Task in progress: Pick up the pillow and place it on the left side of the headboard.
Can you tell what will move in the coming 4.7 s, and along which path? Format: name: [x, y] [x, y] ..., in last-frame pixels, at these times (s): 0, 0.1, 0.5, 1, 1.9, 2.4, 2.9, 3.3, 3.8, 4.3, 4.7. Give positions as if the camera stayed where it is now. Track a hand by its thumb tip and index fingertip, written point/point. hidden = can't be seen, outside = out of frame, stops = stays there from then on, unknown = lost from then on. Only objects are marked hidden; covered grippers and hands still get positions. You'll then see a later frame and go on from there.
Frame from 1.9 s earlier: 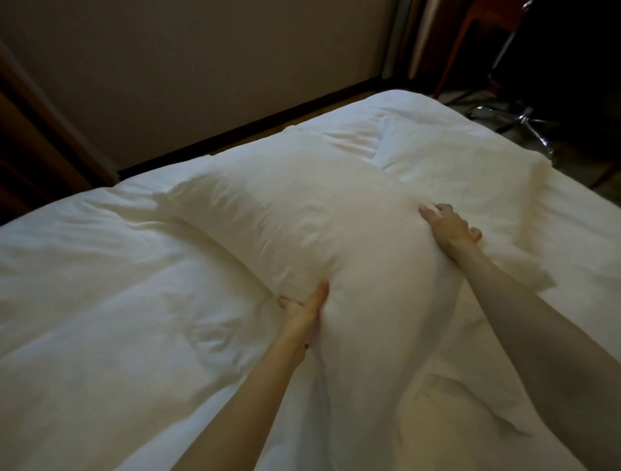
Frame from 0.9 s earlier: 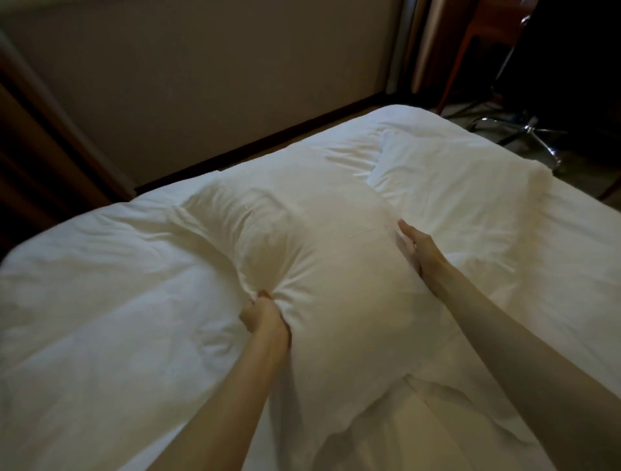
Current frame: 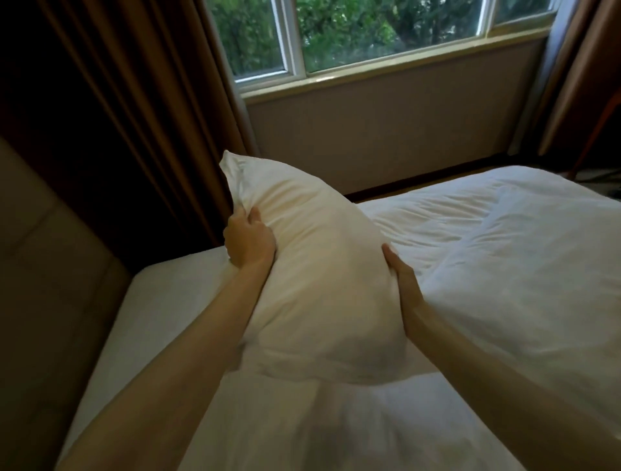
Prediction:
plump white pillow: [320, 277] [290, 279] [163, 287] [101, 268] [116, 311] [114, 309] [119, 306] [123, 304] [124, 308] [125, 304] [117, 306]
left hand: [247, 206]/[246, 214] [205, 207]/[209, 217] [2, 218]/[3, 242] outside [44, 280]/[40, 286] [31, 314]/[12, 322] [11, 303]/[1, 306] [63, 287]/[65, 264] [53, 292]/[47, 276] [10, 294]/[1, 300] outside
right hand: [382, 246]/[364, 248] [346, 247]/[328, 249] [186, 255]/[181, 254] [109, 249]/[101, 258] [112, 324]/[127, 335] [126, 361]/[132, 356] [125, 389]/[125, 390] [132, 303]/[140, 299] [132, 309]/[147, 317] [120, 377]/[123, 379] [124, 369]/[127, 365]

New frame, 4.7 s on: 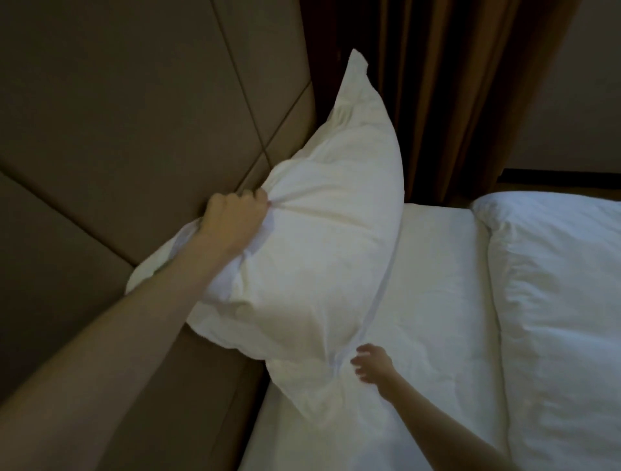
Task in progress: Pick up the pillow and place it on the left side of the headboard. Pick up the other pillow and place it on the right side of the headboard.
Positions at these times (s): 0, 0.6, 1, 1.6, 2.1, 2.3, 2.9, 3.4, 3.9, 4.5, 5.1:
left hand: [260, 209]/[250, 212] [320, 251]/[320, 219] [266, 251]/[261, 231] [350, 356]/[365, 350] outside outside unknown
right hand: [356, 366]/[353, 356] [365, 302]/[373, 295] [384, 311]/[380, 314] [567, 390]/[537, 390] outside outside unknown

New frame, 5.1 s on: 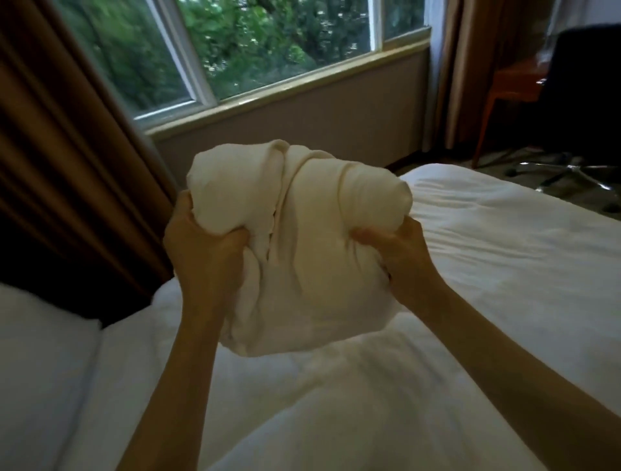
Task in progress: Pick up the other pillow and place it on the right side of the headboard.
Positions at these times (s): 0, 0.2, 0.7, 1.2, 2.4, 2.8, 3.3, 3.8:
flat white pillow: [301, 248] [184, 293] outside outside outside outside outside outside
left hand: [245, 224]/[220, 197] [99, 280]/[57, 246] outside outside outside outside outside outside
right hand: [350, 229]/[367, 200] [244, 261]/[269, 224] outside/[124, 404] outside outside/[207, 437] outside outside outside

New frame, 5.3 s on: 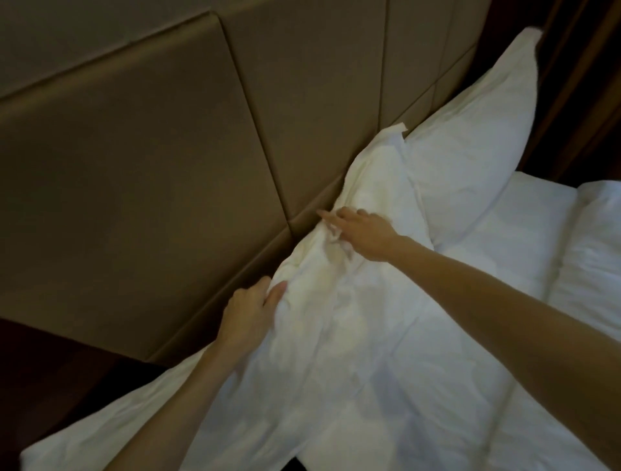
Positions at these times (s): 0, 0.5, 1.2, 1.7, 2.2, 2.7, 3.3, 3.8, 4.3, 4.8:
flat white pillow: [315, 320] [322, 307] [298, 327] [294, 342] [301, 336] [336, 294] [357, 267] [352, 281] [321, 294] [302, 314]
left hand: [281, 281]/[274, 302] [276, 263]/[287, 274] [243, 319]/[223, 348] [225, 321]/[222, 321] [240, 329]/[243, 308] [366, 246]/[378, 216] [388, 185]/[394, 164] [383, 195]/[394, 179] [320, 292]/[337, 266] [300, 294]/[311, 263]
right hand: [340, 235]/[321, 211] [352, 191]/[344, 194] [350, 250]/[352, 207] [360, 276]/[374, 245] [393, 295]/[405, 276] [422, 257]/[429, 247] [411, 230]/[422, 224] [428, 283]/[429, 285] [366, 298]/[383, 292] [364, 352]/[369, 359]

